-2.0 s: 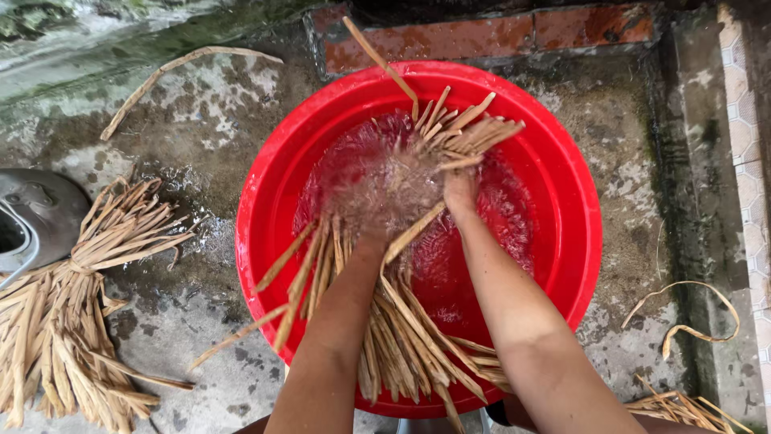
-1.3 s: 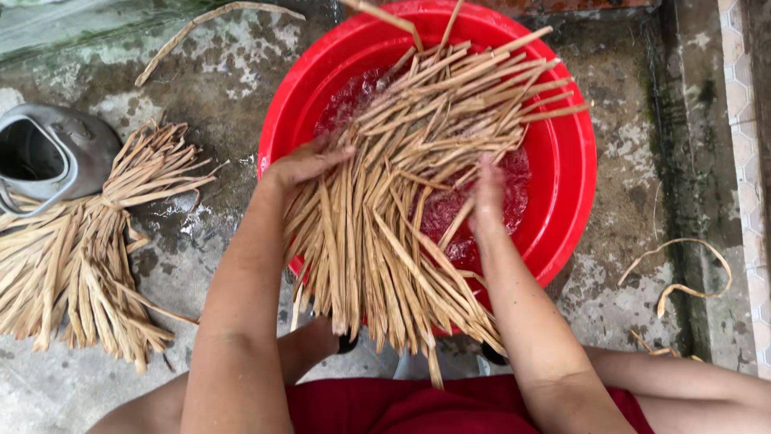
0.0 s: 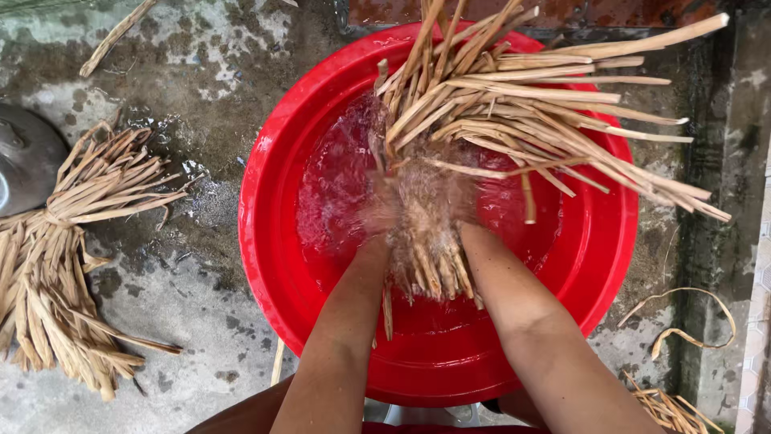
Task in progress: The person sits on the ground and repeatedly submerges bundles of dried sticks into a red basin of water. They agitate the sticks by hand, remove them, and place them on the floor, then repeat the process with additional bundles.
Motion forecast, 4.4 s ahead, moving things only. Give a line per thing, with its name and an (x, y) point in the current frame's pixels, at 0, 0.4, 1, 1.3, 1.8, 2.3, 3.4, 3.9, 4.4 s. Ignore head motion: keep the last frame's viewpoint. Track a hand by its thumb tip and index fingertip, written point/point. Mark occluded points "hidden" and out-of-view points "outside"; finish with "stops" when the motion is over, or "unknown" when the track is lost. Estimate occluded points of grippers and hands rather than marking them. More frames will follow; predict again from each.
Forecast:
large loose bundle of dried sticks: (452, 127) (443, 135) (504, 121) (565, 114) (523, 105) outside (214, 233) stops
tied bundle of dried sticks: (60, 253) (60, 253) (60, 253) (60, 253) (60, 253) (60, 253) (41, 267) outside outside
left hand: (386, 201)/(396, 175) (410, 199)/(402, 184) (474, 223)/(461, 182) (496, 225)/(463, 121) (488, 208)/(440, 59) outside (131, 213)/(96, 165) outside outside
right hand: (413, 165)/(447, 147) (427, 174)/(442, 159) (470, 181)/(466, 181) (510, 180)/(514, 145) (506, 185)/(524, 117) outside/(3, 93) (245, 275)/(235, 262) (245, 266)/(234, 255) (238, 250)/(227, 238)

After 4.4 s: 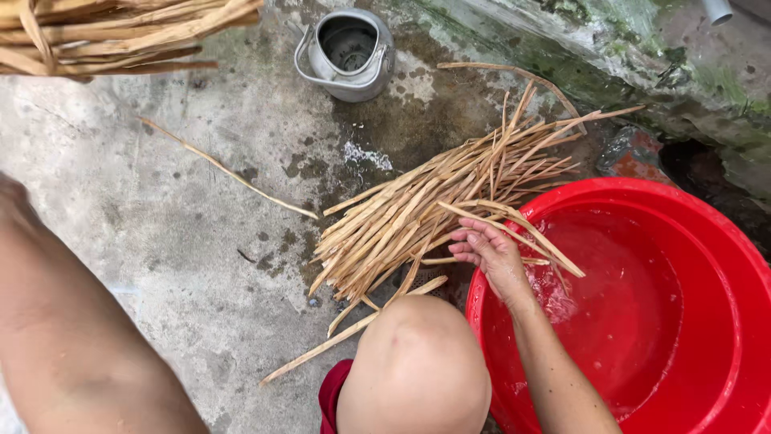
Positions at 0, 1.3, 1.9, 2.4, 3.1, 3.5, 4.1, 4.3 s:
tied bundle of dried sticks: (102, 34) (346, 199) stops
small handful of dried sticks: hidden hidden (502, 175) (629, 242) (624, 313) (617, 292) (601, 306) (588, 291)
left hand: (33, 163)/(32, 161) (347, 157)/(353, 142) (478, 208)/(473, 198) (762, 244)/(747, 188) (566, 324)/(558, 275) (554, 291)/(541, 288) (553, 343)/(534, 336) (530, 341)/(520, 342)
right hand: (472, 233)/(462, 221) (541, 338)/(536, 326) (530, 349)/(524, 338) (531, 339)/(527, 328) (611, 336)/(612, 348) (626, 363)/(619, 359) (635, 346)/(619, 349) (646, 331)/(674, 321)

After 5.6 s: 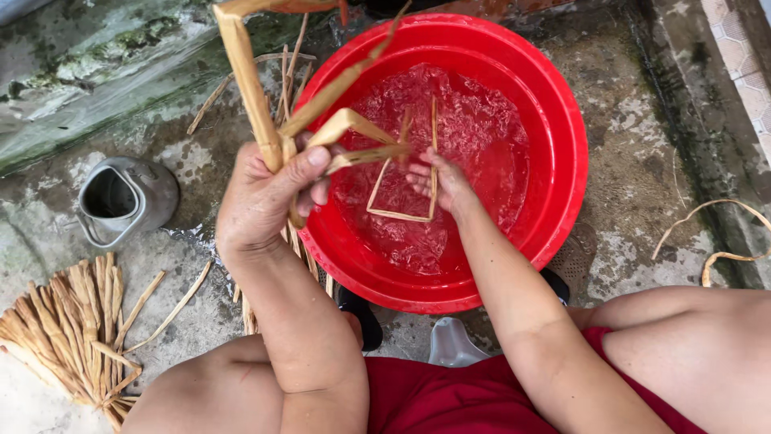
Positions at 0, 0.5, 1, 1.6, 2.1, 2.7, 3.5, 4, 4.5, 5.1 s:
small handful of dried sticks: (313, 121) (289, 106) (306, 110) (387, 149) (419, 140) (417, 166) (423, 157) (415, 156) (444, 149) (367, 121)
left hand: (321, 155)/(327, 153) (264, 137)/(272, 114) (325, 125)/(333, 120) (387, 178)/(390, 172) (426, 192)/(424, 198) (419, 202)/(413, 204) (435, 205)/(434, 204) (419, 195)/(421, 200) (458, 210)/(445, 209) (362, 179)/(371, 181)
right hand: (433, 141)/(414, 150) (477, 112)/(475, 110) outside (458, 219)/(467, 220) (441, 183)/(426, 161) (451, 199)/(457, 194) (462, 167)/(452, 176) (443, 195)/(441, 198) (436, 171)/(431, 175) (460, 129)/(422, 138)

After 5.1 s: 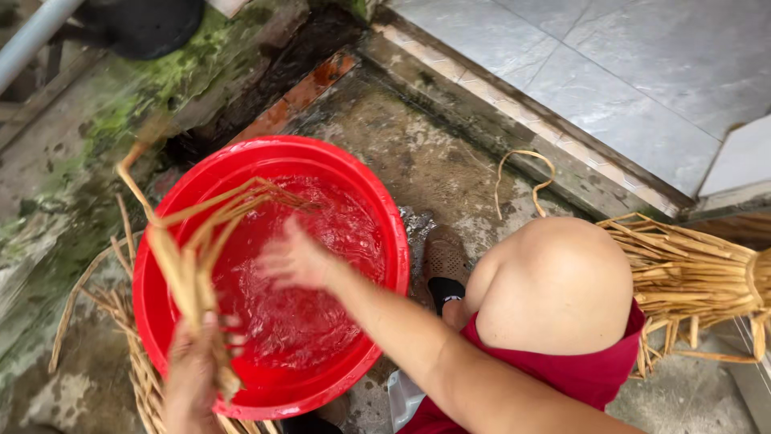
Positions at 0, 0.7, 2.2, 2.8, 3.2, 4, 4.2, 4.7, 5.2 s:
small handful of dried sticks: (193, 265) (303, 270) (242, 264) (174, 264) (244, 241) (277, 250) (298, 236) (250, 240) (280, 239)
left hand: (216, 314)/(228, 309) (294, 325)/(306, 339) (280, 324)/(290, 323) (207, 330)/(226, 324) (303, 310)/(303, 321) (356, 282)/(354, 294) (337, 287)/(340, 301) (287, 294)/(299, 298) (262, 298)/(267, 304)
right hand: (290, 220)/(269, 243) (299, 225)/(300, 217) (260, 290)/(259, 290) (335, 182)/(334, 191) (273, 308)/(277, 288) (308, 271)/(312, 273) (321, 223)/(313, 229) (269, 274)/(268, 276) (328, 183)/(326, 196)

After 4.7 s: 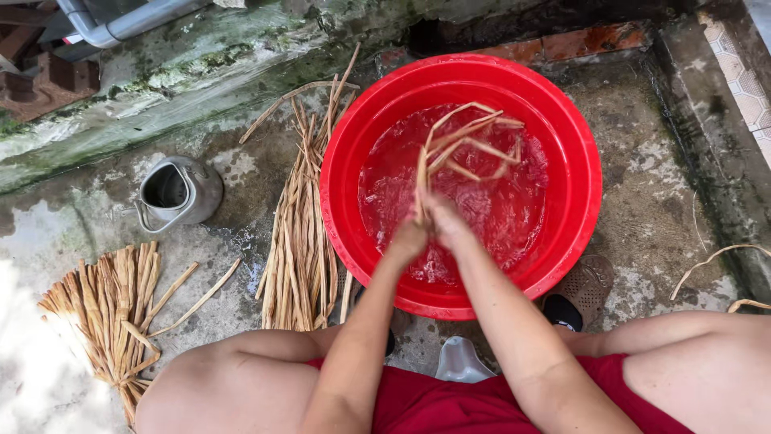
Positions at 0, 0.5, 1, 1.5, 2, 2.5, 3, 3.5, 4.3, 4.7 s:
small handful of dried sticks: (443, 151) (466, 169) (445, 177) (447, 177) (428, 212) outside (706, 109) (655, 143) (673, 129) (673, 129)
left hand: (431, 214)/(434, 225) (421, 204)/(416, 210) (465, 272)/(462, 263) (456, 216)/(440, 227) (402, 180)/(400, 172) (399, 171)/(414, 177) (409, 176)/(417, 176) (406, 180)/(411, 184) (330, 92)/(328, 92) (173, 192)/(174, 188)
right hand: (431, 188)/(424, 189) (534, 147)/(516, 157) (419, 225)/(425, 227) (434, 234)/(432, 236) (466, 249)/(474, 250) outside (666, 137)/(686, 133) (589, 190)/(599, 196) (554, 181)/(591, 157) (581, 180)/(611, 157)

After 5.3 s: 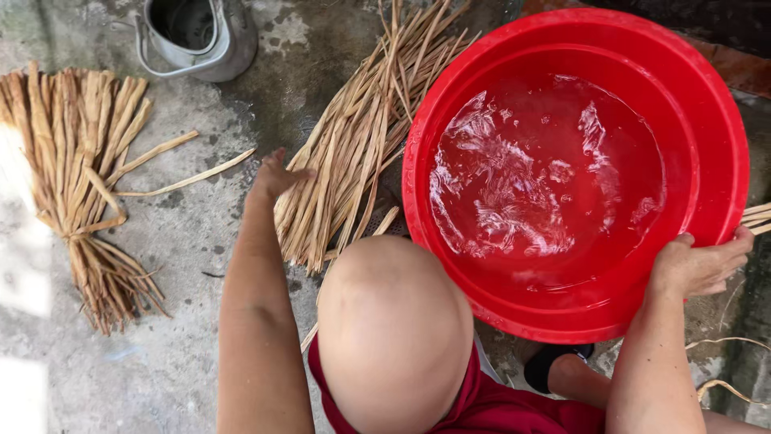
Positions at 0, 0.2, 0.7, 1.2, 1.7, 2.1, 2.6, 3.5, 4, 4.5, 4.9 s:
small handful of dried sticks: hidden hidden (314, 146) (241, 32) (573, 99) (535, 148) (539, 154) (528, 133) (532, 142) (535, 141) (532, 157)
left hand: (324, 171)/(278, 138) (347, 183)/(293, 139) (314, 170)/(297, 157) (254, 96)/(239, 79) (673, 43)/outside (509, 174)/(459, 141) (503, 204)/(487, 208) (545, 176)/(545, 182) (524, 177)/(532, 188) (538, 167)/(578, 188) (549, 211)/(531, 222)
right hand: (688, 242)/(748, 227) (690, 243)/(749, 227) (682, 239)/(740, 226) (670, 229)/(725, 221) (676, 225)/(727, 216) (616, 201)/(619, 207) (562, 198)/(564, 208) (540, 179)/(543, 168) (557, 182)/(536, 192) (532, 179)/(518, 172) (581, 183)/(571, 190)

